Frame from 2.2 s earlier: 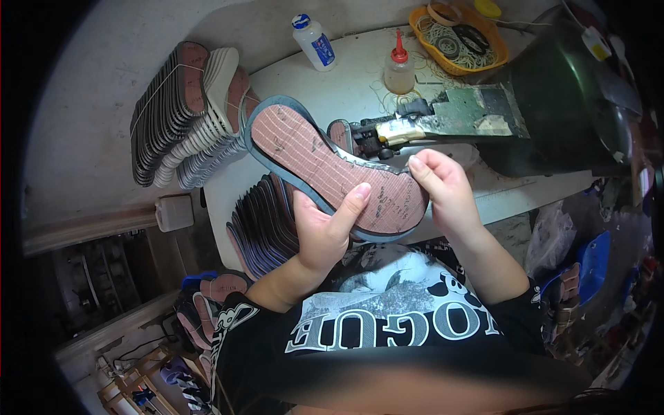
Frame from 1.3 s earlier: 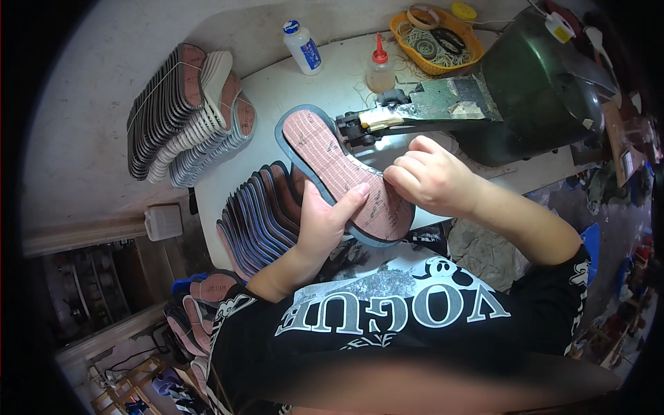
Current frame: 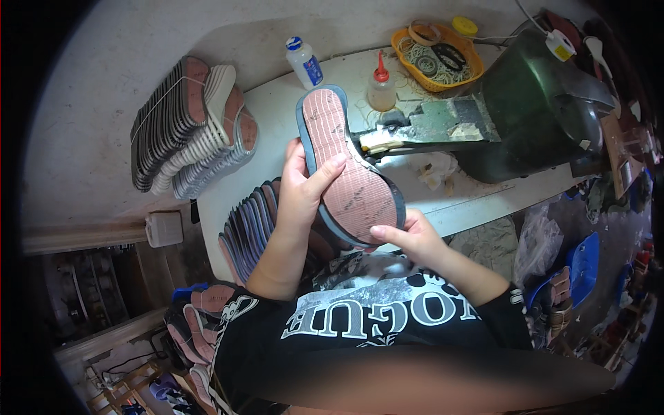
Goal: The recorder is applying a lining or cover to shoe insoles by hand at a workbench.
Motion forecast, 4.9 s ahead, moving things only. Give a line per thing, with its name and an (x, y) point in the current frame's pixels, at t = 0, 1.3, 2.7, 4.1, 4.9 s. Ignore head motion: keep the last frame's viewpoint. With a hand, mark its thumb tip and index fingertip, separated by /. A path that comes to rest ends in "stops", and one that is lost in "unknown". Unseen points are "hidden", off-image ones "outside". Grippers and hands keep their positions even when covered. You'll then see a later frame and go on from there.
pink insole with dark grey cover: (344, 171) (335, 180) (340, 153) (368, 161) (362, 138)
left hand: (339, 163)/(328, 138) (291, 139)/(297, 128) (360, 139)/(347, 127) (357, 138)/(341, 153) (351, 102)/(343, 54)
right hand: (371, 240)/(358, 234) (372, 244)/(358, 235) (376, 167)/(355, 168) (370, 159)/(361, 166) (371, 170)/(359, 182)

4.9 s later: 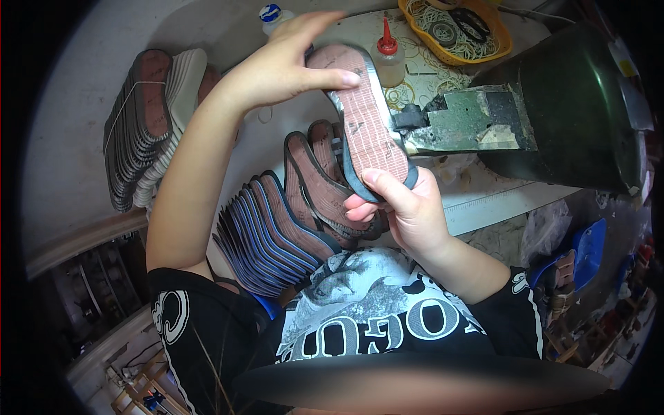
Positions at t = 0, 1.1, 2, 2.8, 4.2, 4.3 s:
pink insole with dark grey cover: (364, 119) (323, 189) (387, 151) (324, 207) stops
pink insole with dark grey cover: hidden hidden hidden (292, 192) (339, 160) (340, 159)
left hand: (348, 78)/(337, 17) (363, 128)/(334, 144) (361, 91)/(330, 131) (298, 205)/(277, 176) (344, 126)/(332, 102) (346, 121)/(333, 100)
right hand: (372, 171)/(359, 182) (387, 124)/(368, 137) (421, 175)/(406, 174) (320, 220)/(328, 215) (375, 225)/(362, 214) (378, 219)/(365, 210)

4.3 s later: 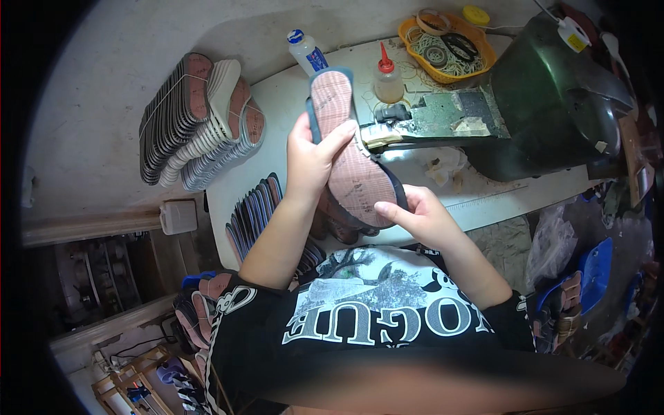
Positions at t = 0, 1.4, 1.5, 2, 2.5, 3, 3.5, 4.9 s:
pink insole with dark grey cover: (350, 158) (350, 140) (348, 138) (328, 153) (325, 144) (359, 174) (378, 165) (364, 128)
left hand: (355, 126)/(346, 112) (365, 142)/(370, 115) (367, 139)/(365, 120) (357, 136)/(338, 129) (350, 122)/(342, 121) (367, 128)/(351, 151) (362, 137)/(345, 152) (367, 138)/(354, 112)
right hand: (380, 210)/(370, 205) (377, 156)/(358, 165) (381, 152)/(361, 160) (385, 137)/(366, 147) (377, 121)/(359, 139) (376, 163)/(369, 170) (382, 158)/(375, 167) (379, 166)/(359, 171)

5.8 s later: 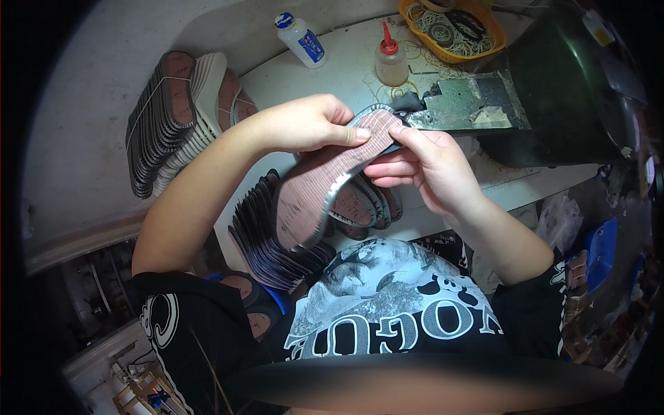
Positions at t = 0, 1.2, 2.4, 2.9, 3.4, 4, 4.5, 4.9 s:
pink insole with dark grey cover: (330, 171) (325, 167) (317, 203) stops
pink insole with dark grey cover: hidden hidden (349, 219) (369, 177) (390, 137) (373, 128) (354, 125) (331, 149)
left hand: (369, 137)/(335, 148) (285, 130)/(293, 143) (335, 193)/(340, 163) (382, 183)/(354, 147) (383, 92)/(357, 83) (385, 91)/(366, 45) (369, 119)/(360, 99) (358, 130)/(336, 122)
right hand: (399, 125)/(376, 140) (348, 194)/(343, 178) (368, 224)/(345, 212) (382, 201)/(386, 200) (413, 185)/(400, 175) (394, 161)/(376, 168) (394, 149)/(372, 146) (398, 130)/(377, 143)

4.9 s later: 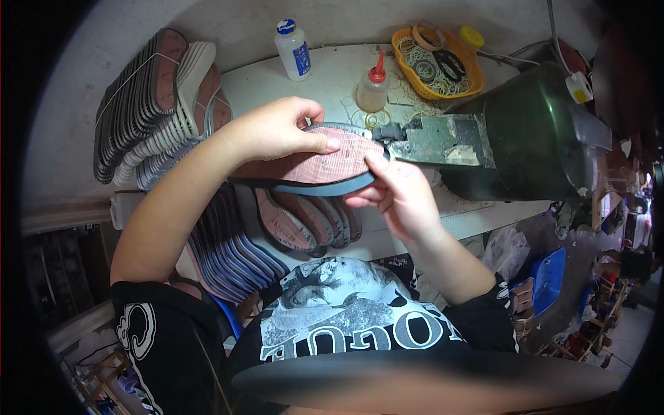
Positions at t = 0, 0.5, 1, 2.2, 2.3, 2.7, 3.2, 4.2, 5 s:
pink insole with dark grey cover: (306, 164) (349, 200) (361, 179) (355, 139) (344, 150) (311, 195) (374, 191) (278, 163) (278, 163)
pink insole with dark grey cover: hidden hidden hidden hidden hidden hidden hidden (252, 227) (345, 177)
left hand: (336, 149)/(313, 139) (359, 149)/(337, 176) (355, 151)/(327, 168) (360, 148)/(347, 127) (358, 149)/(338, 133) (356, 151)/(322, 165) (364, 144)/(325, 180) (237, 226)/(202, 205) (347, 181)/(344, 155)
right hand: (377, 154)/(352, 164) (362, 195)/(354, 186) (363, 223)/(354, 219) (378, 163)/(350, 175) (378, 161)/(352, 174) (379, 152)/(355, 166) (396, 230)/(380, 234) (273, 250)/(274, 241) (358, 208)/(342, 208)

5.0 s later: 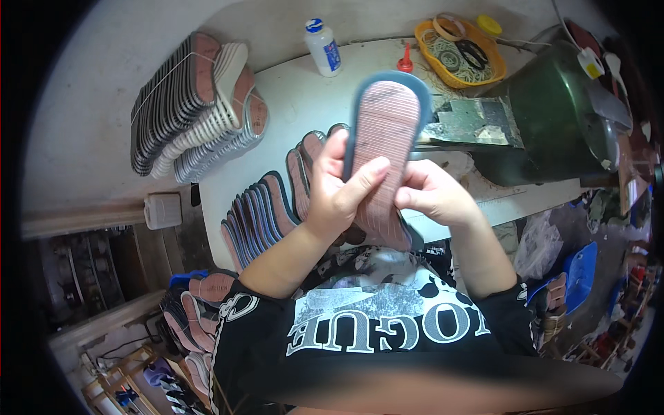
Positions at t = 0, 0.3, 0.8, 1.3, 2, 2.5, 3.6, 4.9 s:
pink insole with dark grey cover: (382, 161) (380, 150) (391, 150) (375, 131) (351, 149) (385, 175) (387, 151) (361, 137)
left hand: (384, 163)/(379, 140) (399, 148)/(385, 117) (393, 99)/(379, 99) (378, 65)/(332, 43) (357, 151)/(355, 124) (398, 182)/(399, 145) (384, 130)/(369, 119) (377, 139)/(373, 121)
right hand: (395, 190)/(380, 192) (393, 195)/(403, 199) (416, 208)/(401, 205) (398, 159)/(379, 167) (412, 184)/(417, 166) (431, 190)/(434, 175) (405, 211)/(393, 209) (407, 147)/(382, 154)

